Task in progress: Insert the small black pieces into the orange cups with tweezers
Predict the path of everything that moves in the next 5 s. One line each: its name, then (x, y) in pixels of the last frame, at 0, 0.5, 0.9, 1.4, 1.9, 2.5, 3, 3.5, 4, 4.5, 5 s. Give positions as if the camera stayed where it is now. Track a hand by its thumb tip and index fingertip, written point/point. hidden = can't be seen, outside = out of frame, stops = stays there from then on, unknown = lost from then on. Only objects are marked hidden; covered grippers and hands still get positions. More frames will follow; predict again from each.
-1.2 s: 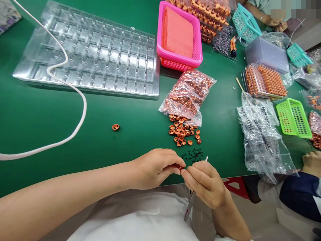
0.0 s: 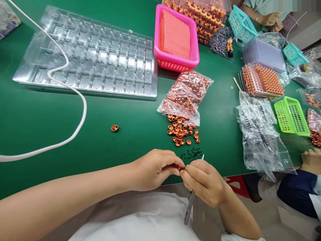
metal tweezers: (193, 194) (195, 190) (196, 186) (192, 185) (190, 185) (214, 183) (219, 183) (217, 180) (218, 180) (227, 168) (209, 167)
orange cup: (181, 169) (180, 169) (180, 164) (180, 165) (179, 166) (181, 166) (180, 164) (145, 144) stops
orange cup: hidden hidden hidden hidden hidden hidden hidden hidden (168, 130) (173, 151) (175, 151)
left hand: (179, 169)/(183, 173) (178, 169)/(182, 173) (179, 165)/(183, 166) (180, 166)/(183, 168) (178, 166)/(182, 170) (181, 167)/(182, 167) (178, 164)/(181, 165) (135, 141)/(140, 141) (169, 134)/(166, 132) (170, 152)/(172, 153) (173, 153)/(175, 153)

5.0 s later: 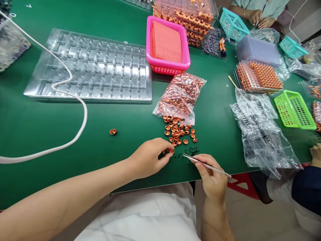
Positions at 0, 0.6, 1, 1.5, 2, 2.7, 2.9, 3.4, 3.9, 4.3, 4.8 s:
metal tweezers: (207, 165) (207, 166) (206, 167) (205, 166) (201, 170) (197, 171) (197, 171) (197, 174) (215, 181) (189, 182) (187, 188)
orange cup: (172, 151) (172, 151) (172, 151) (172, 151) (173, 153) (173, 154) (173, 154) (173, 154) (175, 158) (176, 164) (176, 167)
left hand: (170, 153)/(172, 153) (169, 153)/(172, 154) (169, 153)/(172, 154) (169, 153)/(172, 154) (170, 155)/(173, 155) (171, 155)/(173, 155) (171, 155)/(173, 156) (171, 156)/(173, 156) (173, 158)/(176, 159) (176, 164)/(178, 166) (177, 167)/(178, 170)
right hand: (197, 164)/(197, 160) (196, 164)/(197, 162) (195, 163)/(197, 162) (195, 163)/(196, 162) (190, 166)/(191, 165) (186, 166)/(185, 164) (186, 166)/(185, 165) (185, 168)/(184, 166) (202, 171)/(195, 163) (182, 171)/(174, 169) (185, 178)/(175, 174)

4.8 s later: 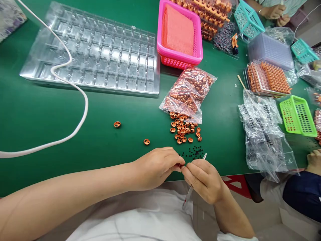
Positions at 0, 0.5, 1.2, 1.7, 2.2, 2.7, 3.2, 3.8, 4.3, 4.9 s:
metal tweezers: (192, 187) (191, 186) (209, 191) (196, 188) (192, 187) (204, 183) (219, 177) (231, 179) (216, 163) (210, 165)
orange cup: (181, 165) (181, 166) (184, 169) (184, 169) (183, 168) (158, 147) hidden hidden (142, 141) (142, 141)
orange cup: hidden hidden hidden hidden hidden hidden hidden (170, 130) (174, 153) (175, 150)
left hand: (182, 166)/(183, 168) (181, 167)/(183, 170) (183, 170)/(186, 171) (184, 169)/(185, 172) (182, 168)/(184, 172) (156, 146)/(157, 151) (165, 134)/(165, 130) (168, 134)/(168, 132) (174, 153)/(174, 153) (173, 151)/(175, 151)
right hand: (190, 176)/(179, 172) (188, 177)/(177, 172) (192, 171)/(192, 171) (188, 177)/(182, 172) (184, 176)/(178, 173) (194, 168)/(193, 170) (208, 168)/(208, 166) (228, 178)/(215, 166) (209, 162)/(209, 158) (200, 163)/(201, 159)

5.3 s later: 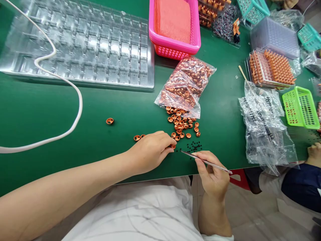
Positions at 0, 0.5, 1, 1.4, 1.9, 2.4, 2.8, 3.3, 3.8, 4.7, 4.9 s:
metal tweezers: (207, 162) (207, 161) (209, 165) (203, 165) (202, 166) (200, 170) (200, 173) (199, 181) (189, 179) (188, 182) (188, 182)
orange cup: (174, 146) (173, 147) (174, 148) (174, 149) (175, 149) (175, 149) (174, 148) (177, 157) (177, 162) stops
left hand: (171, 147)/(173, 148) (171, 148)/(173, 147) (173, 149)/(174, 150) (174, 150)/(174, 149) (174, 150)/(175, 149) (174, 151)/(174, 150) (173, 150)/(174, 149) (179, 159)/(178, 158) (179, 162)/(179, 163) (180, 164)/(179, 166) (179, 164)/(179, 167)
right hand: (197, 160)/(197, 157) (197, 160)/(196, 157) (198, 162)/(199, 159) (192, 161)/(192, 159) (190, 162)/(190, 159) (188, 164)/(187, 161) (189, 165)/(189, 163) (192, 167)/(185, 160) (186, 170)/(177, 165) (185, 172)/(176, 168) (182, 171)/(175, 168)

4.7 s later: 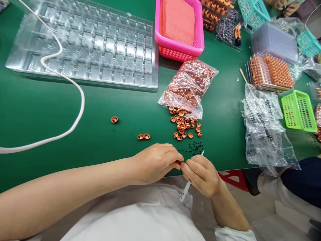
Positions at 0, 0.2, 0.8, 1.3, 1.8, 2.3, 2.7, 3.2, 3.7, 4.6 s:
metal tweezers: (190, 181) (190, 181) (192, 181) (197, 182) (193, 184) (195, 186) (193, 186) (192, 185) (192, 183) (197, 190)
left hand: (183, 163)/(181, 166) (182, 163)/(181, 166) (182, 163)/(182, 166) (184, 166)/(183, 166) (184, 167)/(183, 168) (184, 168)/(184, 170) (184, 168)/(183, 171) (183, 167)/(182, 170) (183, 167)/(183, 170) (185, 170)/(184, 170)
right hand: (187, 171)/(179, 167) (184, 170)/(178, 167) (184, 169)/(180, 169) (187, 170)/(183, 168) (187, 174)/(180, 169) (192, 178)/(182, 171) (189, 178)/(180, 171) (187, 175)/(178, 171) (186, 173)/(179, 172) (188, 175)/(183, 172)

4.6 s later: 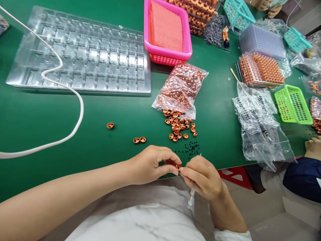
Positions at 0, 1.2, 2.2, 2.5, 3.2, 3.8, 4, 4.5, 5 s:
metal tweezers: (193, 189) (187, 183) (187, 180) (188, 178) (227, 173) (221, 163) (219, 159) (214, 159) (210, 162)
orange cup: (178, 167) (177, 167) (177, 167) (167, 154) hidden hidden hidden (143, 139) (143, 139)
orange cup: hidden hidden hidden hidden (170, 136) (169, 137) (167, 144) (174, 146) (174, 145)
left hand: (181, 170)/(180, 170) (178, 167)/(179, 171) (177, 168)/(179, 170) (165, 155)/(167, 157) (165, 141)/(167, 134) (168, 138)/(168, 137) (163, 145)/(168, 145) (172, 148)/(175, 149) (172, 148)/(175, 148)
right hand: (185, 175)/(179, 172) (182, 174)/(176, 175) (181, 173)/(177, 177) (181, 167)/(179, 169) (218, 167)/(209, 161) (216, 163)/(211, 161) (211, 159)/(212, 154) (204, 156)/(206, 152) (198, 158)/(200, 156)

